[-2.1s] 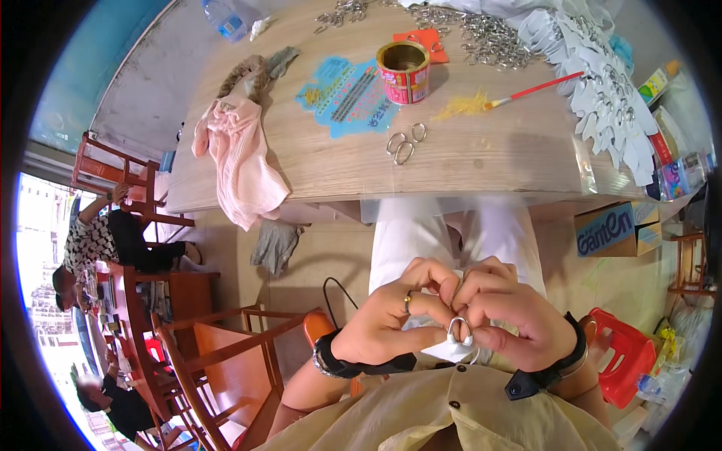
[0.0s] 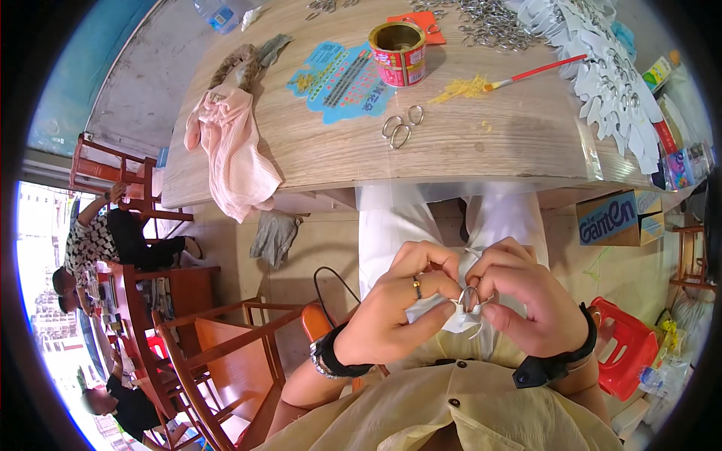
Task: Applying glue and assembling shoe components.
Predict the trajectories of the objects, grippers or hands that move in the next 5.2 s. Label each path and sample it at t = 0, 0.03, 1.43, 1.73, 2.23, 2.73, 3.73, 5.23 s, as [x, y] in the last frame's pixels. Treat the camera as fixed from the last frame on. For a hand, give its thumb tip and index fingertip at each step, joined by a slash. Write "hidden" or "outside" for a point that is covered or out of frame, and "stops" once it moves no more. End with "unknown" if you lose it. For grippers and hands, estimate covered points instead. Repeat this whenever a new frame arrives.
oval metal ring: [469, 299] [469, 299] [471, 297] [464, 306] [461, 312] [469, 302] stops
left hand: [445, 315]/[456, 304] [445, 315]/[455, 304] [445, 312]/[452, 304] [443, 316]/[446, 314] [439, 318]/[445, 316] [446, 325]/[444, 313] [436, 316]/[440, 311] [440, 322]/[437, 313]

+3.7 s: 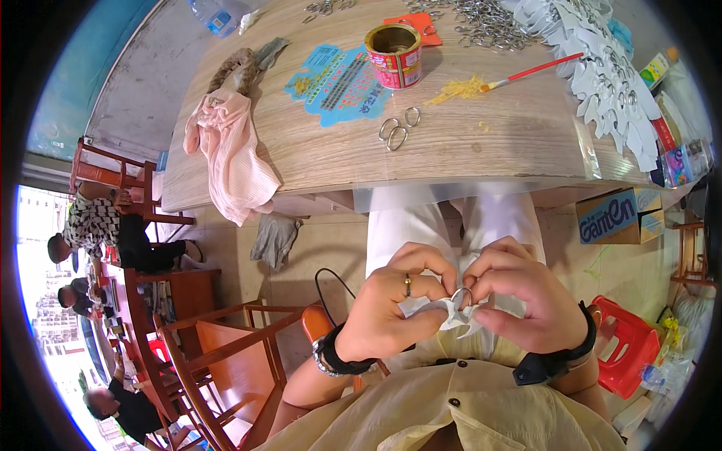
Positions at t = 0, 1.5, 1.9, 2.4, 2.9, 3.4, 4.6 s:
white shoe upper piece: [456, 317] [458, 317] [459, 317] [458, 316] [457, 311] [451, 288] [498, 180]
oval metal ring: [463, 299] [466, 297] [466, 298] [467, 298] [468, 296] [480, 270] [507, 195]
left hand: [435, 317]/[439, 311] [439, 323]/[436, 314] [441, 322]/[440, 313] [440, 323]/[442, 312] [439, 316]/[446, 307] [440, 307]/[449, 279] [470, 171]/[468, 172]
right hand: [480, 318]/[480, 309] [482, 313]/[484, 308] [481, 314]/[486, 309] [486, 314]/[486, 309] [487, 311]/[486, 310] [491, 292]/[487, 292] [561, 218]/[524, 214]

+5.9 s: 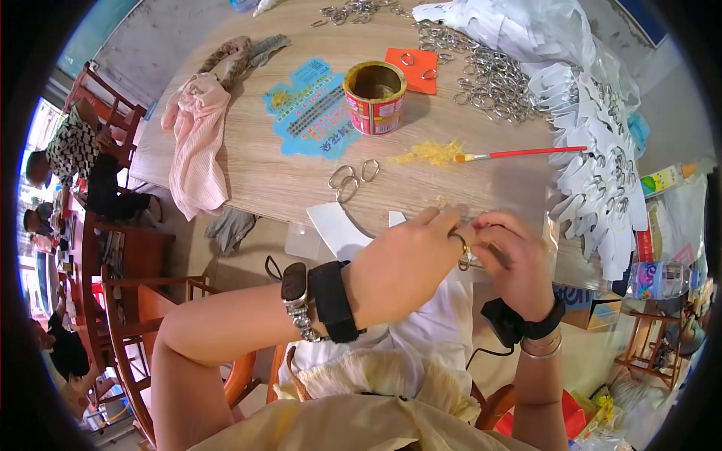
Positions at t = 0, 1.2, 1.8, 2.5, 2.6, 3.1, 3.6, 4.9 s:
white shoe upper piece: [378, 242] [372, 249] [368, 250] [369, 243] [369, 244] [366, 245] [368, 243] [371, 226]
oval metal ring: [465, 259] [463, 257] [462, 250] [462, 258] [461, 259] [461, 257] [463, 246] [463, 232]
left hand: [446, 264]/[459, 242] [455, 245]/[449, 235] [444, 237]/[442, 227] [448, 252]/[459, 240] [448, 253]/[457, 242] [451, 243]/[454, 236] [450, 234]/[446, 226] [448, 215]/[446, 203]
right hand: [480, 248]/[482, 242] [478, 251]/[480, 243] [477, 249]/[487, 247] [478, 252]/[476, 240] [475, 252]/[475, 242] [473, 245]/[476, 240] [475, 233]/[481, 230] [470, 225]/[479, 209]

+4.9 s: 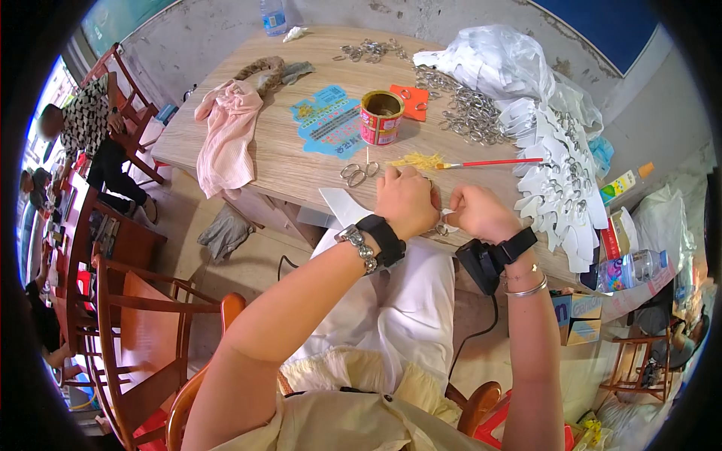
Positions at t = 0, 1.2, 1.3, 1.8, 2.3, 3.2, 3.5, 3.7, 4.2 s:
white shoe upper piece: [367, 220] [361, 228] [358, 227] [439, 269] [431, 298] [427, 326] [420, 326] [423, 330] [429, 338]
oval metal ring: [442, 228] hidden hidden [430, 299] [416, 331] [417, 362] [416, 363] [416, 367] [418, 377]
left hand: [430, 213]/[428, 205] [432, 223]/[430, 217] [432, 226]/[429, 221] [406, 285]/[407, 280] [392, 317]/[394, 308] [398, 375]/[387, 352] [401, 373]/[384, 355] [398, 376]/[389, 355] [402, 387]/[400, 373]
right hand: [448, 221]/[455, 211] [455, 223]/[453, 212] [456, 226]/[459, 204] [441, 279]/[438, 262] [419, 305]/[409, 318] [414, 336]/[413, 357] [416, 333]/[414, 360] [402, 346]/[405, 360] [404, 347]/[402, 367]

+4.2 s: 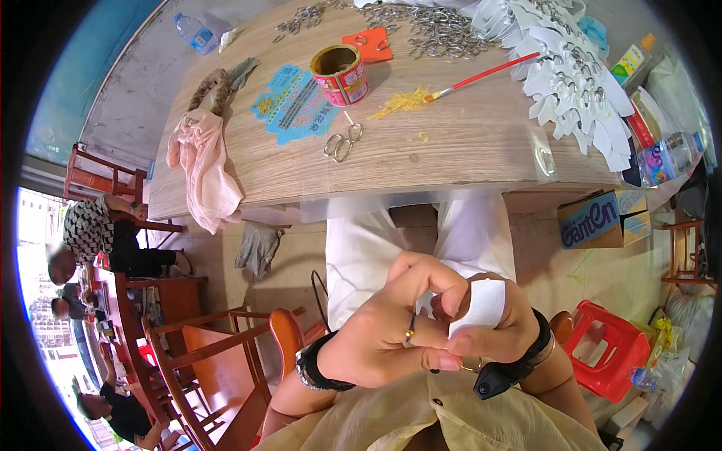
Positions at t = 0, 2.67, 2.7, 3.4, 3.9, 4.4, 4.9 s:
white shoe upper piece: [476, 313] [490, 306] [489, 305] [459, 285] [463, 296] [459, 285] [454, 300]
oval metal ring: [473, 363] [476, 352] [475, 351] [460, 330] [466, 343] [462, 327] [456, 345]
left hand: [457, 377]/[453, 360] [460, 366]/[458, 345] [460, 366]/[460, 347] [452, 344]/[426, 328] [457, 353]/[435, 338] [447, 337]/[428, 324] [448, 365]/[449, 332]
right hand: [448, 337]/[453, 354] [448, 327]/[462, 335] [449, 328]/[460, 335] [451, 300]/[439, 312] [467, 320]/[447, 323] [454, 299]/[455, 327] [443, 327]/[456, 350]

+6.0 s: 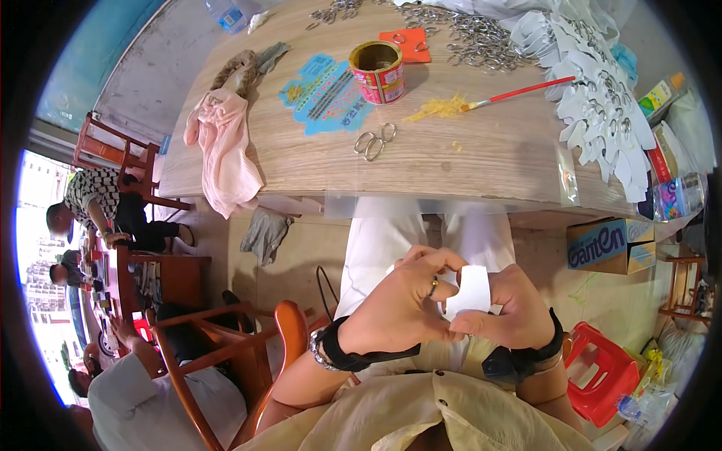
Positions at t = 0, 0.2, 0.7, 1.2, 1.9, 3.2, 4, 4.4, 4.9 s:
white shoe upper piece: [467, 298] [471, 304] [474, 295] [496, 287] [462, 295] [329, 253] [341, 242] [331, 250] [327, 261]
oval metal ring: hidden hidden [483, 323] [522, 305] [480, 326] [358, 258] [360, 225] [348, 229] [350, 243]
oval metal ring: [388, 132] [388, 132] [388, 132] [388, 132] [388, 132] [384, 133] [386, 202] [388, 258] [378, 270]
left hand: [455, 340]/[459, 313] [459, 343]/[451, 321] [445, 356]/[460, 296] [405, 264]/[425, 220] [449, 336]/[461, 317] [351, 272]/[359, 259] [355, 256]/[356, 224] [352, 266]/[347, 232] [350, 280]/[345, 241]
right hand: [450, 328]/[458, 325] [452, 338]/[463, 333] [480, 294]/[483, 322] [544, 255]/[509, 290] [463, 284]/[472, 325] [400, 142]/[396, 139] [433, 156]/[436, 154] [394, 255]/[402, 239] [372, 263]/[386, 248]

